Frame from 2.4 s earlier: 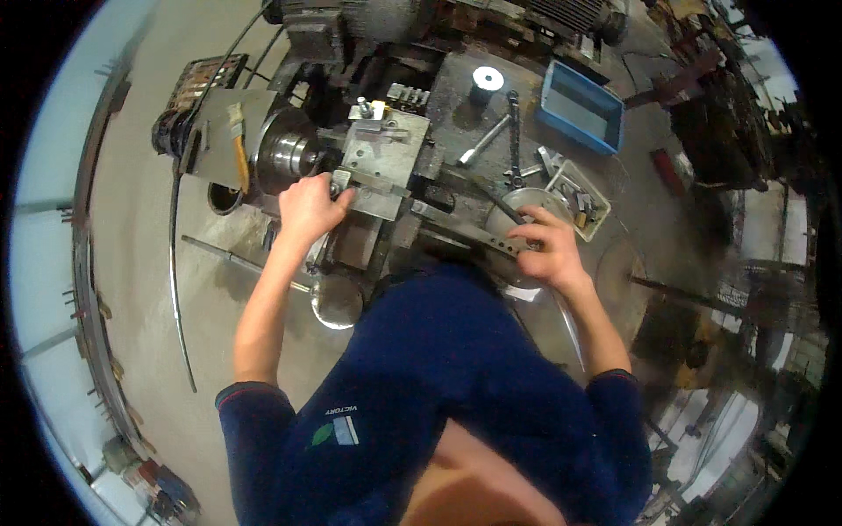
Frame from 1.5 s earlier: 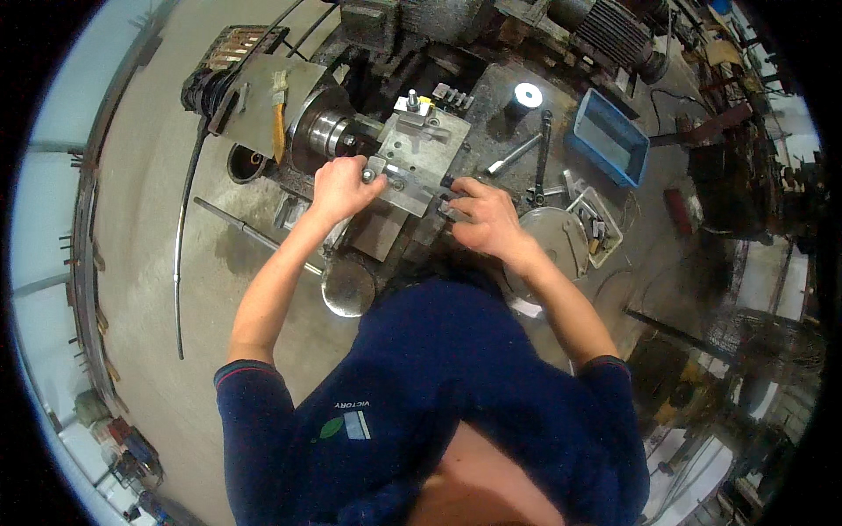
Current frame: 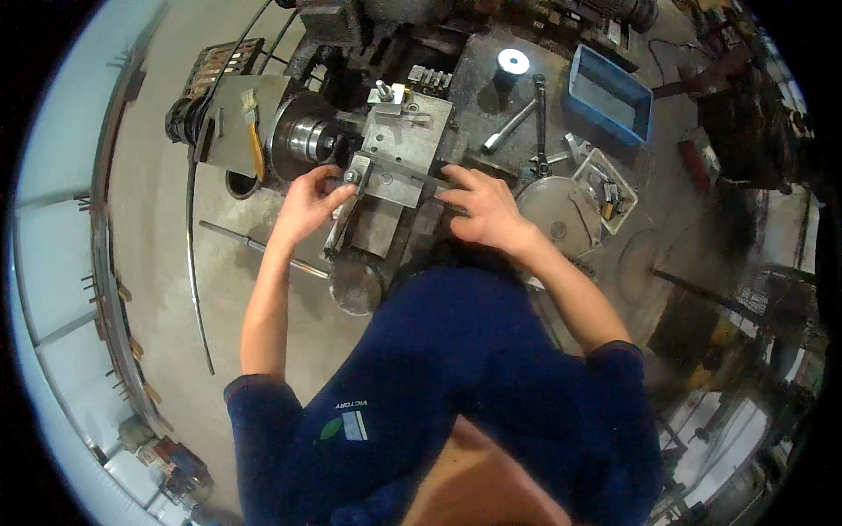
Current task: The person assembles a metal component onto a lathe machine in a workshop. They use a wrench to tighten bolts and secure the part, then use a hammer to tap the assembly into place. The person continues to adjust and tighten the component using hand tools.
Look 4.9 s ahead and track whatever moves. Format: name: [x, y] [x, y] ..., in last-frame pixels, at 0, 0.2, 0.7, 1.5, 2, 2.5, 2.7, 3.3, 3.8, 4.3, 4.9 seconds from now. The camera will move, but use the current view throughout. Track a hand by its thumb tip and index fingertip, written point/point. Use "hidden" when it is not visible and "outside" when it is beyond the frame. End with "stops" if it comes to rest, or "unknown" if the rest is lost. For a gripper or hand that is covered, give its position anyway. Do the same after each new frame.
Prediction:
left hand: [350, 190]/[339, 177] [344, 206]/[333, 188] [360, 200]/[344, 192] [363, 185]/[348, 176] [359, 186]/[343, 176] [295, 227]/[285, 212] [278, 245]/[280, 224] [278, 228]/[281, 212] [302, 215]/[299, 195] [306, 192]/[304, 176] [306, 173]/[307, 159]
right hand: [460, 221]/[448, 197] [466, 224]/[452, 198] [460, 222]/[449, 197] [457, 223]/[448, 199] [453, 219]/[441, 195] [503, 255]/[506, 222] [496, 281]/[504, 254] [462, 305]/[472, 278] [447, 228]/[441, 202] [435, 213]/[438, 194] [444, 206]/[440, 180]

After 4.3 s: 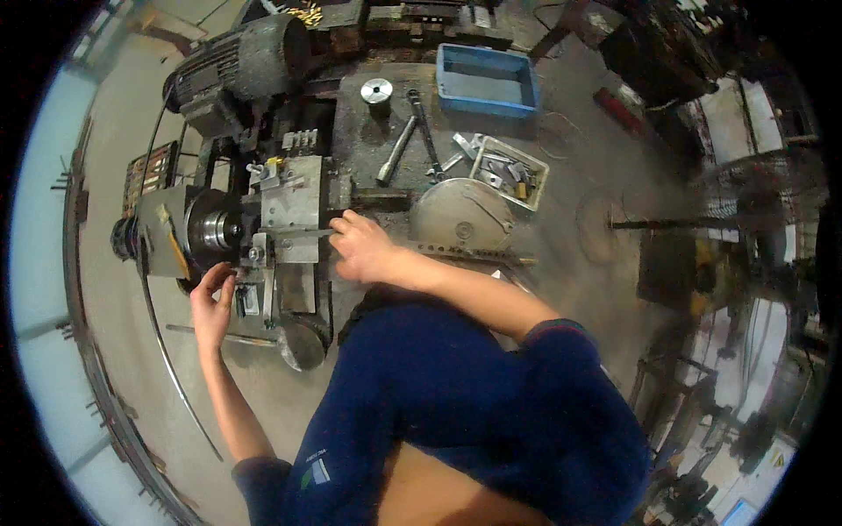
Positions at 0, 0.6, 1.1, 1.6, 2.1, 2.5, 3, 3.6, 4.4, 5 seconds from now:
long dark flat steel bar: [303, 234] [306, 224] [446, 226] [457, 228] stops
left hand: [230, 278]/[227, 265] [226, 262]/[224, 249] [226, 252]/[223, 240] [237, 237]/[234, 223] [235, 237]/[231, 224] [227, 240]/[224, 228] [223, 244]/[222, 230] [229, 227]/[231, 211] [239, 223]/[237, 208] [247, 216]/[246, 205]
right hand: [342, 260]/[340, 242] [347, 251]/[337, 229] [484, 261]/[479, 236] [516, 206]/[510, 185] [443, 185]/[445, 185] [434, 182]/[433, 182] [519, 186]/[511, 175] [515, 164]/[518, 165] [509, 212]/[505, 195] [495, 211]/[497, 209]

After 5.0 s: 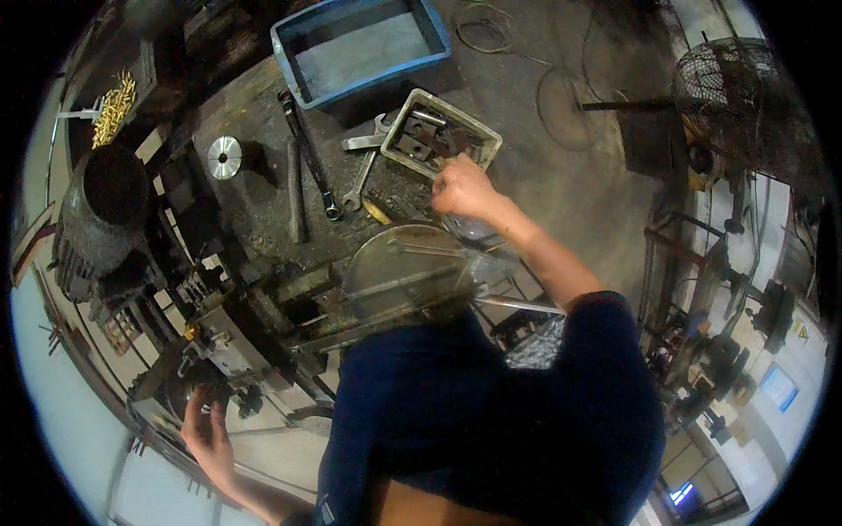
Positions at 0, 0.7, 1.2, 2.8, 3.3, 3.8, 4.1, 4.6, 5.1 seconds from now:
left hand: [214, 404]/[203, 386] [212, 405]/[199, 387] [214, 406]/[201, 390] [214, 408]/[202, 391] [218, 414]/[205, 396] [228, 425]/[212, 407] [247, 446]/[228, 430] [289, 477]/[271, 465] [258, 446]/[241, 432]
right hand: [443, 203]/[444, 194] [464, 183]/[453, 176] [471, 180]/[467, 173] [446, 164]/[442, 147] [480, 166]/[465, 143] [521, 233]/[502, 204] [533, 247]/[509, 220] unknown

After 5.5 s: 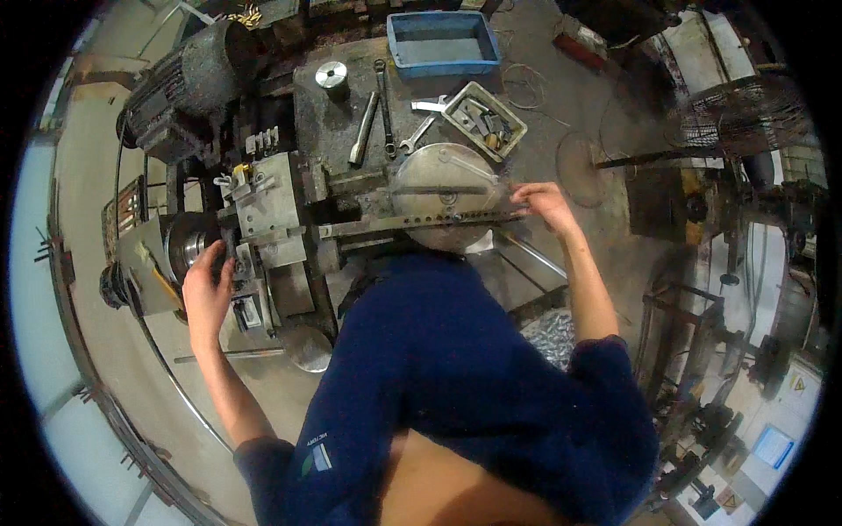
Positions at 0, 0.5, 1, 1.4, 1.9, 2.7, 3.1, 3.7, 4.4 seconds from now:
thin silver metal shim: [500, 200] [502, 200] [510, 194] [532, 175] [332, 214] [327, 256] [295, 226] [274, 244] [273, 241]
left hand: [228, 260]/[218, 240] [235, 255]/[226, 234] [229, 259]/[221, 239] [221, 266]/[213, 247] [306, 239]/[320, 231] [318, 261]/[320, 262] [243, 282]/[231, 265] [266, 249]/[245, 243] [264, 243]/[248, 249]
right hand: [527, 198]/[515, 196] [527, 190]/[515, 191] [540, 185]/[527, 183] [575, 175]/[557, 166] [400, 198]/[366, 185] [363, 251]/[347, 246] [334, 222]/[315, 221] [295, 250]/[288, 237] [303, 256]/[288, 237]

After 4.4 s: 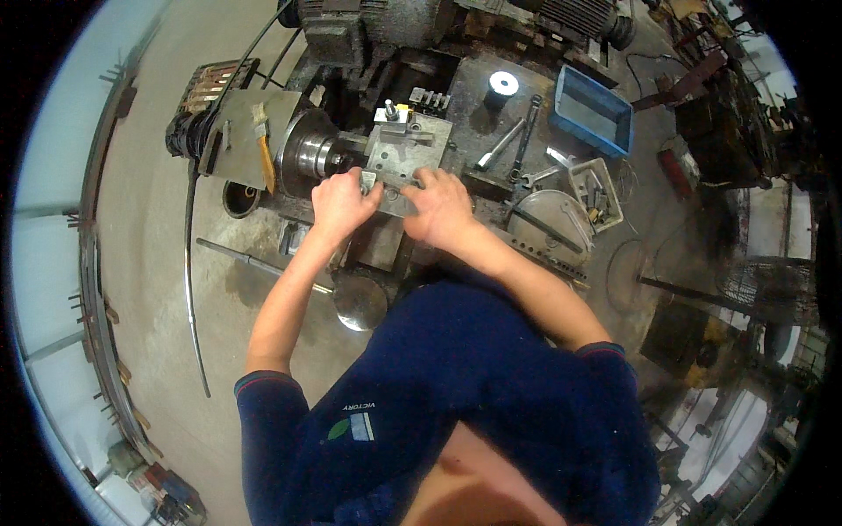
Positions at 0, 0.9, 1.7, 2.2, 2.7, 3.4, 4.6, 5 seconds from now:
long dark flat steel bar: [547, 230] [534, 222] [518, 195] [413, 191] [410, 188] [401, 185] [389, 188] [389, 190]
left hand: [379, 186]/[357, 182] [378, 189]/[356, 166] [364, 213]/[363, 165] [365, 211]/[362, 167] [366, 212]/[362, 166] [365, 214]/[366, 168] [368, 213]/[370, 166] [354, 202]/[354, 169]
right hand: [413, 219]/[407, 194] [537, 243]/[542, 230] [541, 245]/[537, 219] [453, 222]/[448, 200] [444, 221]/[442, 203] [424, 227]/[424, 207] [407, 219]/[396, 199] [402, 223]/[392, 199]

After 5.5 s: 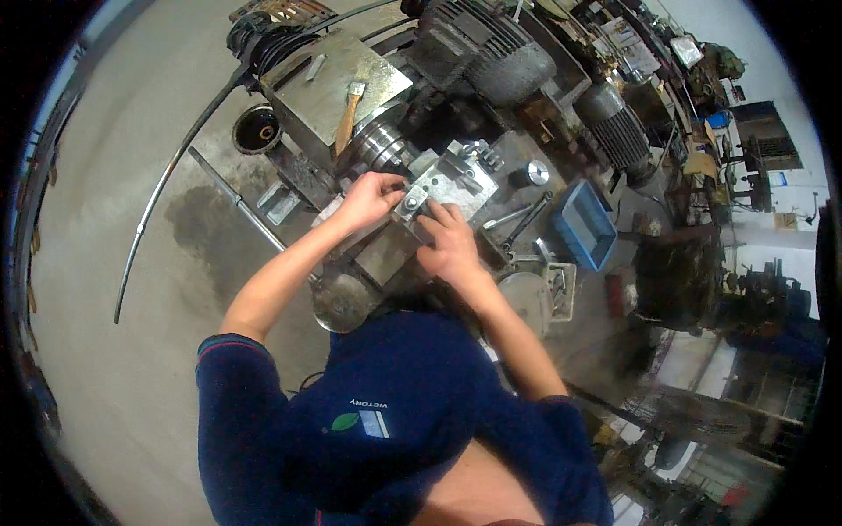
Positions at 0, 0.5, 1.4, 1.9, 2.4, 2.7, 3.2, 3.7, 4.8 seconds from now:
left hand: [402, 195]/[404, 183] [403, 195]/[403, 186] [403, 196]/[403, 188] [400, 196]/[401, 187] [401, 195]/[402, 189] [401, 196]/[402, 189] [396, 195]/[397, 186] [399, 195]/[399, 187] [378, 196]/[381, 187]
right hand: [425, 249]/[423, 217] [436, 252]/[431, 224] [438, 249]/[435, 225] [444, 260]/[443, 235] [445, 259]/[441, 233] [450, 265]/[447, 235] [440, 293]/[437, 257] [429, 288]/[419, 253] [465, 287]/[466, 253]

